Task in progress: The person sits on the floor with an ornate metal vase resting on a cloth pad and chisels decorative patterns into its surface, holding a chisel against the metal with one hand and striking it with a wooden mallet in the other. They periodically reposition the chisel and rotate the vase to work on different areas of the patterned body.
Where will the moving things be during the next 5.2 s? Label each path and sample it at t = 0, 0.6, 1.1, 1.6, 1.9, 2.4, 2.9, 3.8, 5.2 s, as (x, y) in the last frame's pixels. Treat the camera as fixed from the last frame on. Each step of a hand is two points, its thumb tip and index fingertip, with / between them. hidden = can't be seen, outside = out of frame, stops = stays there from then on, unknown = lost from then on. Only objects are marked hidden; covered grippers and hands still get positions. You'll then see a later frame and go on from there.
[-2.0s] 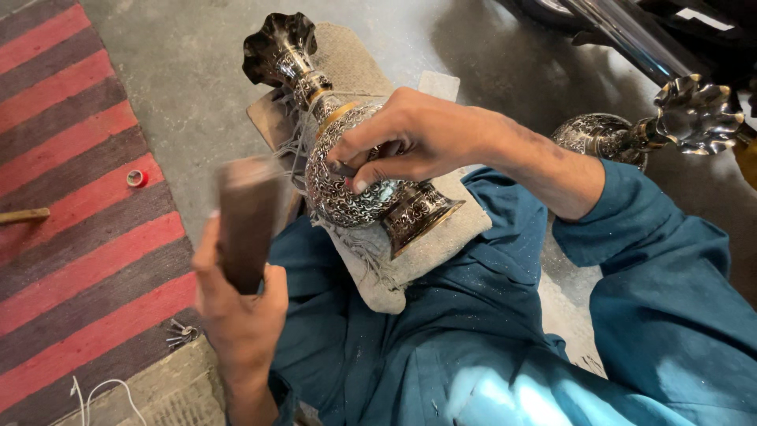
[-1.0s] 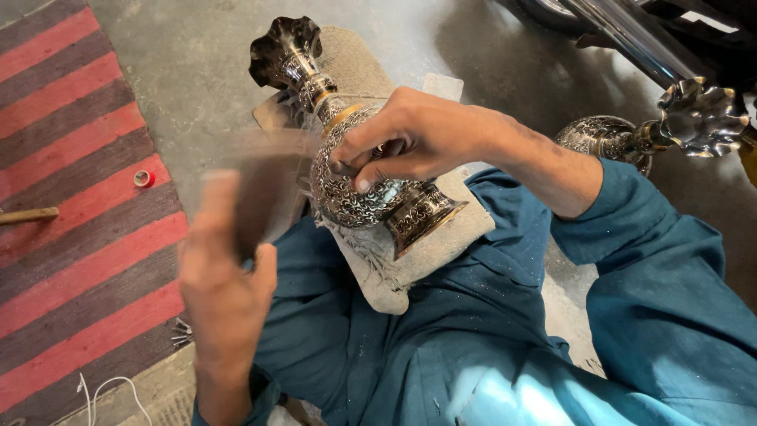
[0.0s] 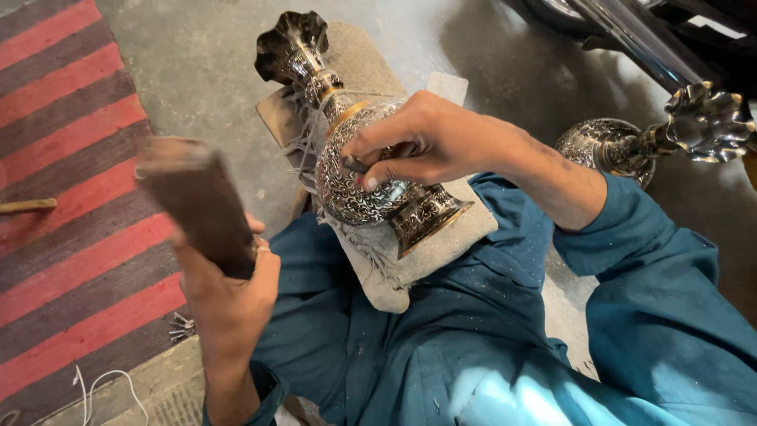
dark wooden mallet stick: (211, 221) (272, 205) (253, 228) (229, 192) (248, 163) (260, 132) (247, 153) (232, 115) (249, 134)
small metal chisel with red tape: (356, 166) (357, 165) (361, 139) (379, 140) (376, 141) (375, 141) (373, 144) (377, 137) (376, 135)
left hand: (263, 238)/(211, 204) (249, 250)/(234, 181) (286, 259)/(250, 221) (268, 229)/(233, 196) (244, 216)/(220, 136) (245, 196)/(229, 90) (215, 178)/(241, 97) (238, 192)/(194, 76) (233, 169)/(244, 80)
right hand: (370, 190)/(361, 170) (370, 188)/(348, 167) (375, 158)/(361, 140) (379, 161)/(366, 134) (377, 159)/(367, 124) (374, 158)/(365, 124) (371, 163)/(363, 121) (375, 158)/(367, 129) (378, 152)/(367, 130)

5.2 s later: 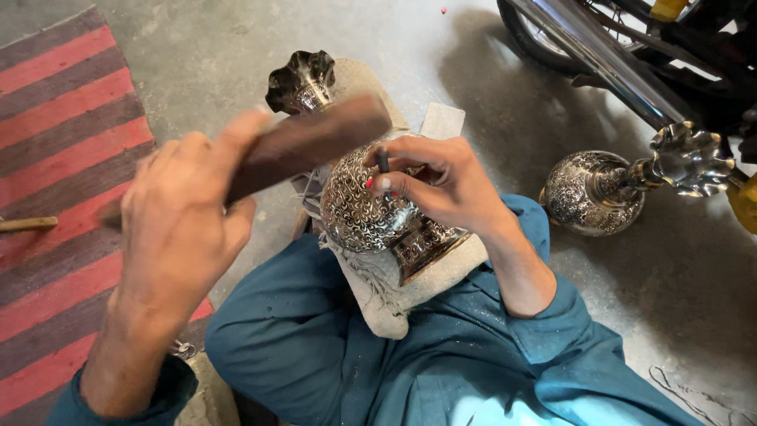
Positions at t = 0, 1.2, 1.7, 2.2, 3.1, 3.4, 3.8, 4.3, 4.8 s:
dark wooden mallet stick: (260, 164) (202, 223) (246, 213) (249, 184) (269, 197) (247, 185) (249, 193) (248, 197) (278, 200)
small metal chisel with red tape: (381, 166) (372, 162) (364, 168) (362, 175) stops
left hand: (242, 197)/(259, 115) (305, 232)/(251, 199) (297, 256)/(257, 218) (262, 236)/(221, 161) (252, 222)/(244, 157) (260, 229)/(219, 155) (257, 226)/(216, 158) (267, 228)/(232, 168) (261, 234)/(254, 169)
right hand: (382, 182)/(372, 161) (373, 186)/(359, 161) (366, 191)/(355, 164) (365, 192)/(354, 163) (367, 194)/(355, 177) (364, 192)/(350, 170) (367, 188)/(346, 166) (370, 190)/(348, 166) (368, 197)/(354, 180)

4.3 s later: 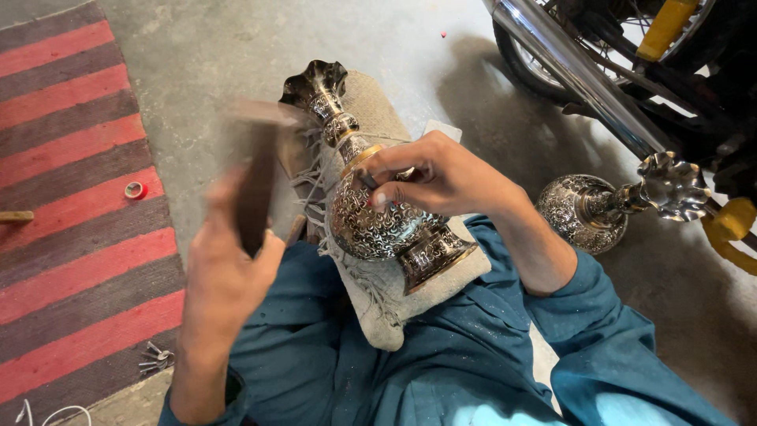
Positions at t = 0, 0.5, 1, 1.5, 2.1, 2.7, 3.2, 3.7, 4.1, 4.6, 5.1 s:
dark wooden mallet stick: (255, 199) (285, 203) (250, 206) (259, 194) (274, 198) (231, 228) (293, 225) (285, 248) (261, 305) (301, 295) (317, 301)
small metal chisel with red tape: (369, 181) (369, 183) (370, 177) (368, 179) (369, 174) (392, 171) (393, 190) (358, 217) (421, 152) (411, 178) (493, 174)
left hand: (272, 232)/(242, 169) (264, 237)/(264, 172) (266, 243)/(235, 189) (274, 236)/(240, 168) (258, 238)/(253, 165) (276, 256)/(250, 227) (294, 268)/(270, 199) (269, 277)/(237, 222) (317, 308)/(273, 278) (354, 294)/(324, 269) (334, 334)/(312, 305)
right hand: (379, 198)/(360, 174) (377, 205)/(364, 188) (376, 197)/(359, 176) (375, 198)/(361, 176) (373, 193)/(357, 178) (395, 192)/(380, 178) (396, 207)/(384, 176) (378, 231)/(352, 212) (421, 177)/(408, 157) (407, 199)/(398, 175) (487, 176)/(488, 167)

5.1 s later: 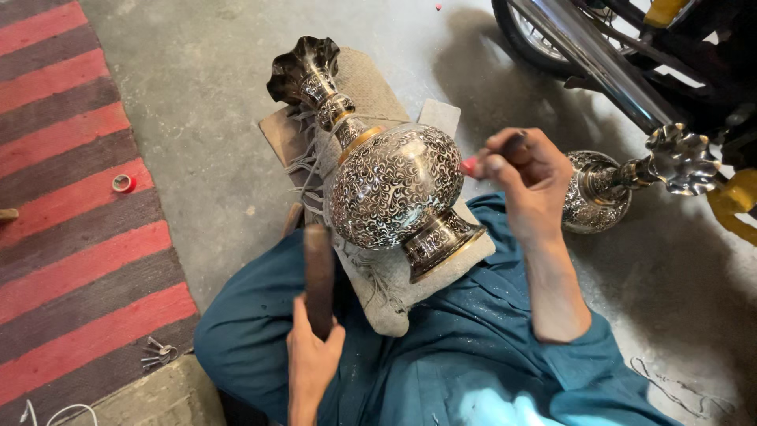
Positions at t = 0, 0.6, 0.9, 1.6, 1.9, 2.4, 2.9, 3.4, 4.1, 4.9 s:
ornate engraved metal vase: (369, 166) (369, 166) (367, 162) (373, 161) (383, 160) (373, 164) (368, 161) (380, 183) (353, 144) (391, 138)
dark wooden mallet stick: (318, 290) (357, 344) stops
small metal chisel with red tape: (497, 154) (514, 200) (501, 211) (475, 232) (478, 186) hidden hidden hidden (429, 215) (451, 157)
loop of grey string: (369, 117) (369, 117) (369, 117) (369, 117) (369, 117) (340, 117) (335, 113) (336, 38) hidden hidden
left hand: (337, 322)/(313, 294) (444, 289)/(456, 267) (470, 241)/(481, 214) (456, 256)/(464, 241) (408, 261)/(412, 259) (314, 154)/(321, 149) (310, 103)/(311, 103) outside (363, 306)/(374, 304) (424, 248)/(423, 225)
right hand: (490, 155)/(492, 146) (501, 187)/(505, 198) (493, 188)/(497, 191) (466, 229)/(473, 230) (472, 180)/(467, 193) (444, 226)/(444, 213) (435, 221)/(435, 212) (424, 249)/(435, 228) (418, 209)/(421, 201) (440, 162)/(439, 153)

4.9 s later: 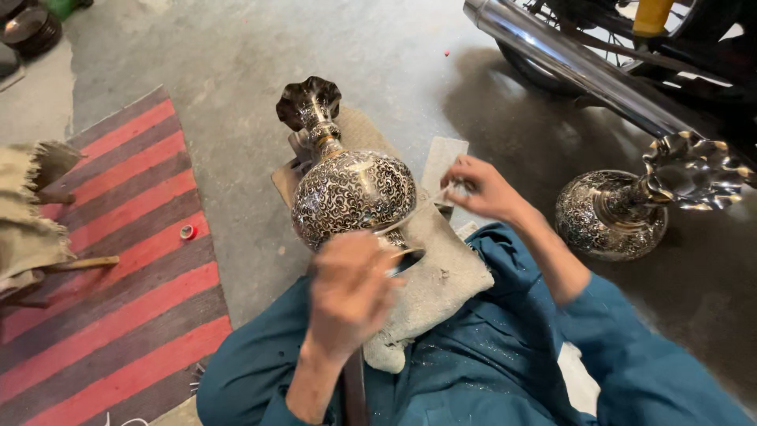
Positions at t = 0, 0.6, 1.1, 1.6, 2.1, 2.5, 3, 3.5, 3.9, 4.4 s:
ornate engraved metal vase: (344, 178) (353, 209) (354, 204) (354, 206) (360, 207) (349, 203) (357, 204) (338, 202) stops
dark wooden mallet stick: (354, 381) (354, 381) (354, 381) (354, 381) (354, 381) (354, 381) (354, 381) (354, 381) (351, 366) (228, 312)
small metal chisel with red tape: (454, 189) hidden hidden hidden hidden (520, 217) (528, 253) (488, 233) (403, 203) (375, 196)
left hand: (397, 278)/(390, 255) (438, 300)/(444, 284) (439, 289)/(447, 273) (439, 292)/(446, 275) (449, 289)/(452, 272) (355, 289)/(359, 282) (293, 73)/(289, 88) (293, 105)/(259, 71) (379, 379)/(358, 343) (287, 323)/(257, 293)
right hand: (443, 194)/(443, 186) (373, 172)/(368, 161) (383, 180)/(374, 183) (398, 237)/(389, 242) (430, 252)/(421, 255) (504, 210)/(503, 209) (515, 255)/(518, 249) (492, 238)/(485, 214) (401, 222)/(399, 195) (370, 210)/(363, 187)

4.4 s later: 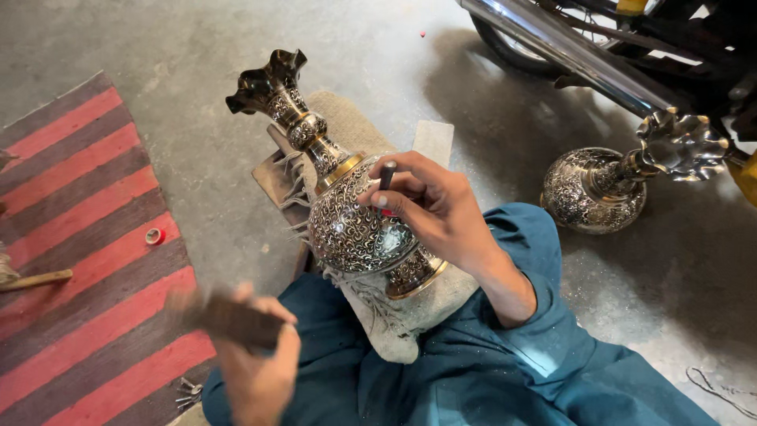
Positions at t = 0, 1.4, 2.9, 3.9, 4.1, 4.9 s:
dark wooden mallet stick: (240, 322) (256, 190) (261, 194) (254, 194) (219, 147) (263, 203)
small metal chisel with red tape: (386, 185) (371, 185) (369, 192) stops
left hand: (291, 326)/(256, 297) (230, 212)/(264, 137) (230, 237)/(255, 157) (228, 228)/(251, 157) (243, 217)/(199, 147) (235, 230)/(259, 160)
right hand: (381, 200)/(373, 176) (370, 201)/(361, 173) (371, 208)/(355, 175) (376, 209)/(360, 183) stops

